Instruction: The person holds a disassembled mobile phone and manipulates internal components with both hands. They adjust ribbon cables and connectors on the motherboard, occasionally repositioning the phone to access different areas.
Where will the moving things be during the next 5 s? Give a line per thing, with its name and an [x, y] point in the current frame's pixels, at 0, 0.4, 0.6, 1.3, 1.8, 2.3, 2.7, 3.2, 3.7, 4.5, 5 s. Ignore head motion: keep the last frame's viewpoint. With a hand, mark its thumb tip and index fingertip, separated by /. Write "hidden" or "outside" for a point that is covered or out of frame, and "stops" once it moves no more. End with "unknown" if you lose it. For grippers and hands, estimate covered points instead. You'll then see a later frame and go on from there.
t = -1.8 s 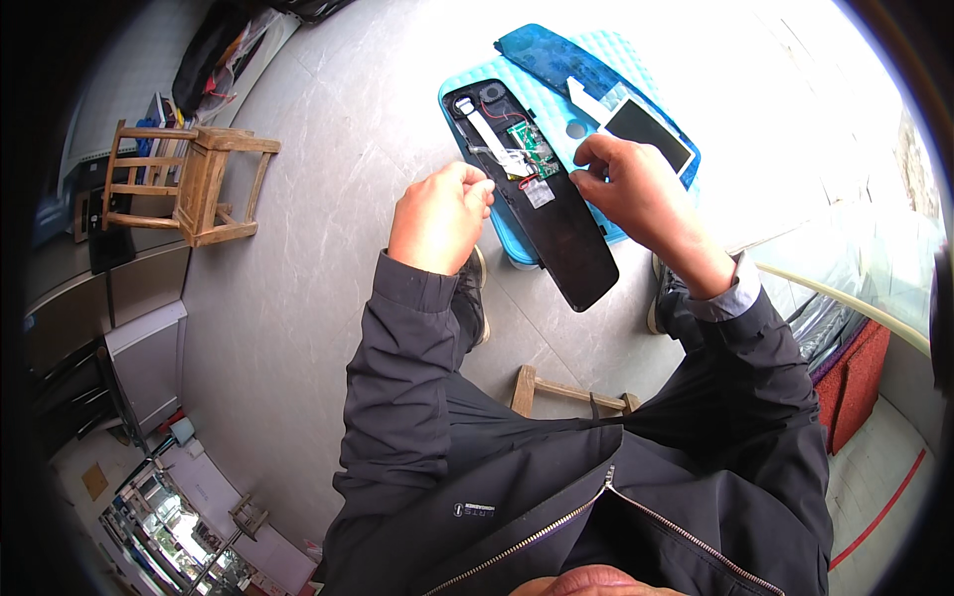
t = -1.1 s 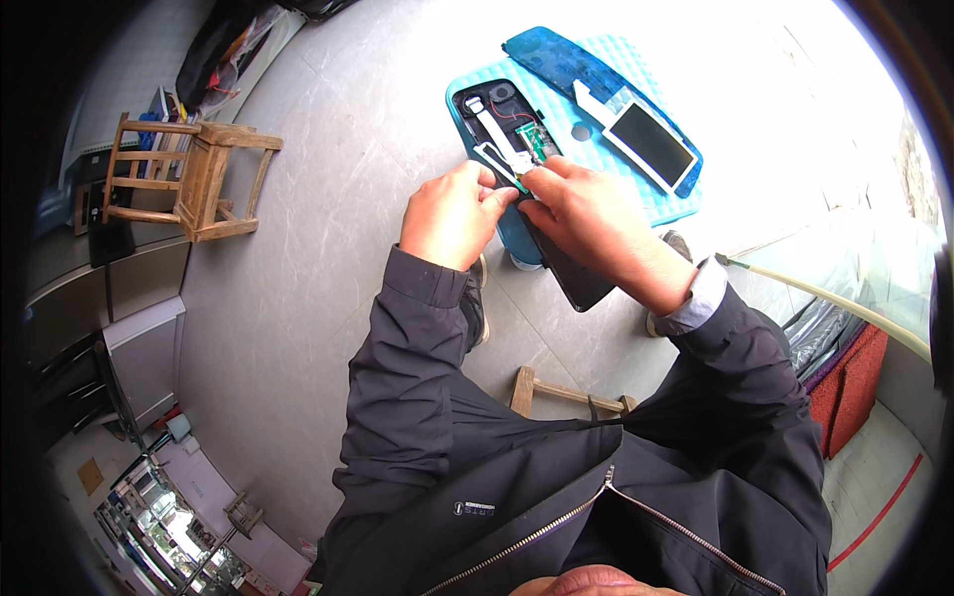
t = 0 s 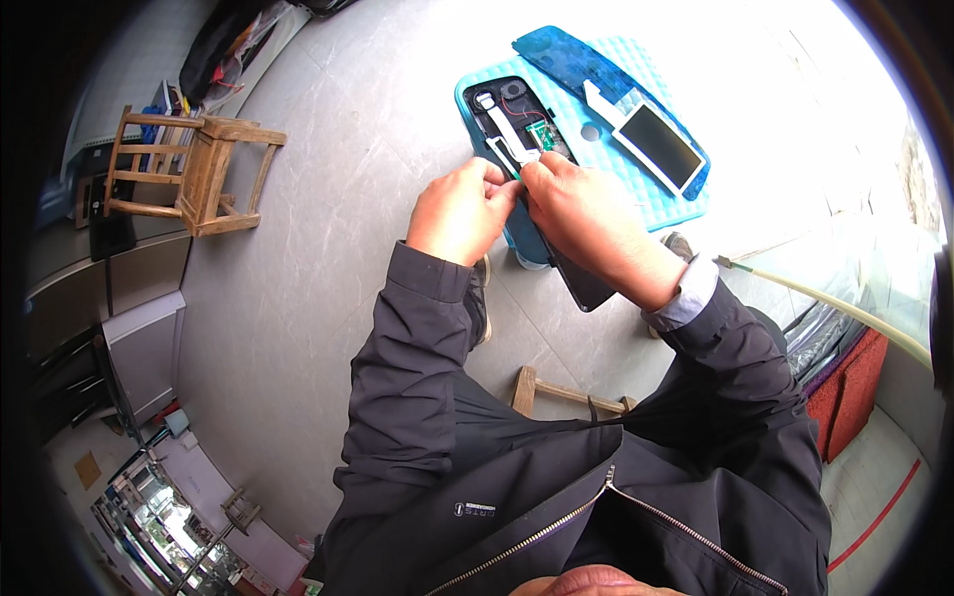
black device housing with electronics: [540, 191] [540, 191] [540, 191] [540, 191] [540, 191] [540, 191] [540, 191] [540, 191] [548, 193] [541, 193] [548, 172]
narrow green circuit board strip: [505, 164] [507, 164] [510, 165] [525, 169] [513, 168] [525, 174] [540, 161] [556, 162] [561, 162] [568, 133] [593, 120]
left hand: [509, 188]/[496, 188] [480, 158]/[471, 144] [486, 159]/[482, 136] [505, 160]/[493, 157] [498, 162]/[491, 139] [501, 156]/[490, 150] [519, 145]/[513, 144] [500, 157]/[486, 156] [519, 191]/[488, 181] [508, 180]/[492, 177] [512, 165]/[500, 147]
right hand: [542, 198]/[542, 188] [542, 197]/[543, 186] [536, 195]/[542, 187] [538, 194]/[553, 180] [556, 188]/[572, 173] [555, 191]/[572, 178] [546, 190]/[566, 176] [563, 175]/[579, 175] [578, 174]/[598, 183] [571, 153]/[574, 168] [595, 151]/[585, 166]

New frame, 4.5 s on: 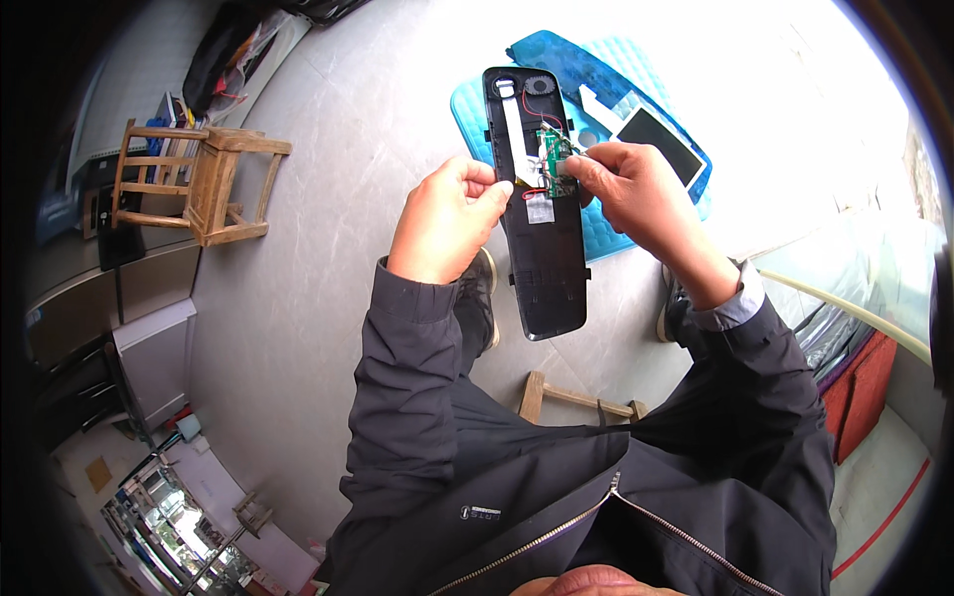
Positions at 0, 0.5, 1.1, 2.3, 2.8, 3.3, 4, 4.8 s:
black device housing with electronics: [538, 203] [542, 184] [542, 186] [545, 187] [562, 185] [558, 185] [557, 199] [555, 200]
narrow green circuit board strip: [565, 140] [587, 126] [585, 131] [589, 135] [607, 125] [602, 125] [590, 137] [587, 142]
left hand: [505, 189]/[491, 186] [506, 176]/[494, 158] [504, 179]/[496, 165] [506, 178]/[498, 169] [536, 183]/[517, 147] [502, 184]/[512, 150] [526, 190]/[526, 149] [518, 177]/[512, 164]
right hand: [568, 160]/[573, 175] [589, 159]/[581, 174] [589, 163]/[580, 178] [589, 165]/[585, 180] [602, 155]/[600, 181] [600, 155]/[598, 182] [595, 165]/[594, 174] [589, 167]/[592, 175]

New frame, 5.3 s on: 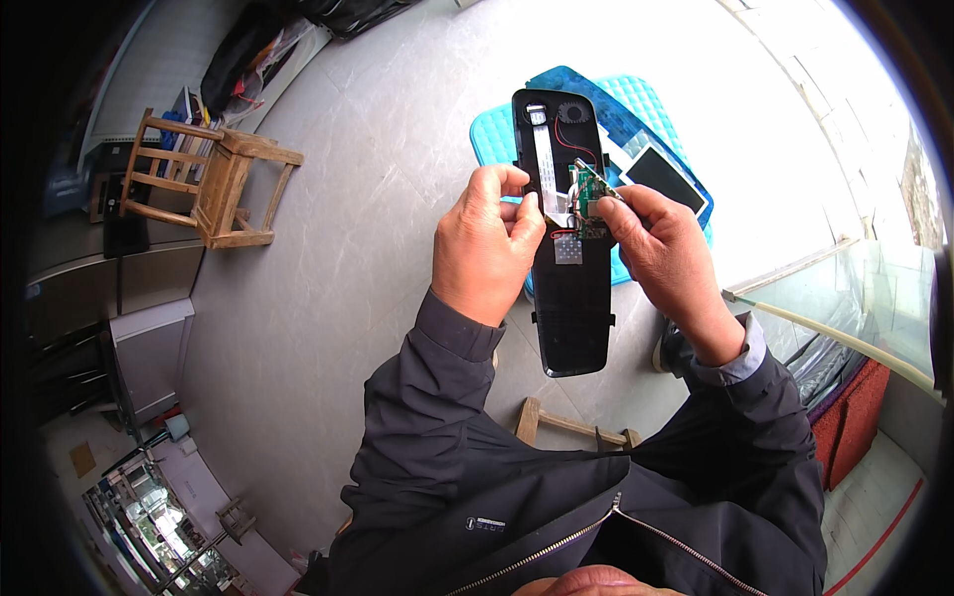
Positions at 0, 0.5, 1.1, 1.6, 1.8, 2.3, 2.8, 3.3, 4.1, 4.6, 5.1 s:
left hand: [534, 203]/[515, 182] [530, 203]/[504, 172] [528, 205]/[491, 159] [524, 207]/[492, 159] [519, 212]/[499, 159] [515, 224]/[508, 151] [521, 222]/[511, 149] [525, 216]/[505, 148] [535, 220]/[504, 161] [532, 214]/[511, 179] [531, 209]/[514, 179]

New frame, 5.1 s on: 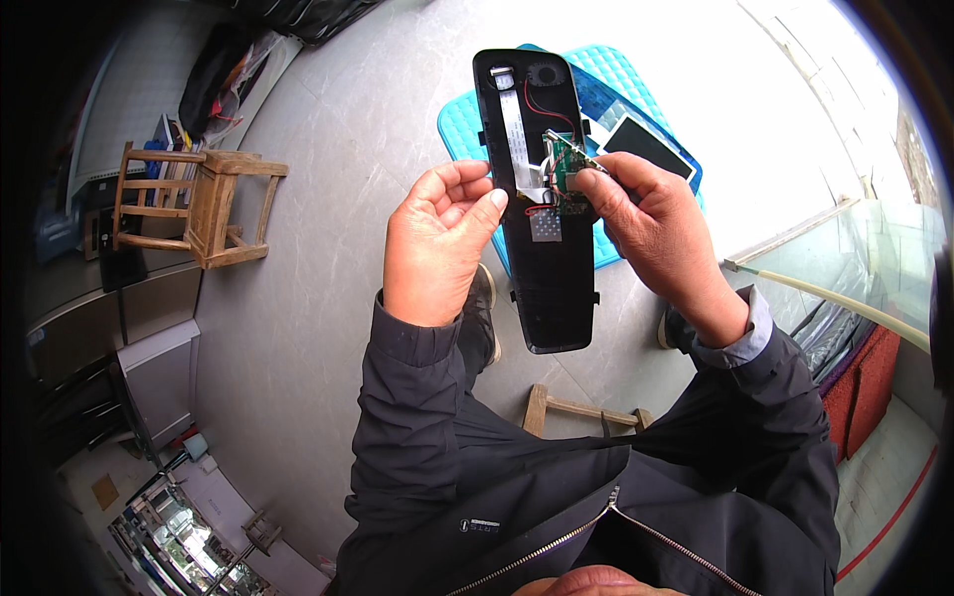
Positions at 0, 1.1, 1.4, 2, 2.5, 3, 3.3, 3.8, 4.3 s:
black device housing with electronics: [543, 204] [551, 197] [549, 197] [557, 192] [559, 189] [556, 193] [555, 197] stops
narrow green circuit board strip: [575, 152] [589, 136] [587, 138] [595, 128] [598, 125] [593, 128] [590, 132] [579, 144] [584, 138]
left hand: [503, 197]/[483, 167] [516, 200]/[502, 190] [511, 199]/[501, 188] [530, 207]/[510, 186] [528, 213]/[509, 192] [524, 213]/[504, 197] [515, 201]/[503, 189] [509, 208]/[496, 198] [512, 209]/[497, 186]
right hand: [581, 177]/[581, 182] [590, 165]/[587, 175] [589, 167]/[586, 178] [600, 160]/[592, 168] [601, 158]/[593, 166] [597, 160]/[591, 169] [594, 163]/[591, 173] [584, 172]/[586, 173] [588, 167]/[588, 176]

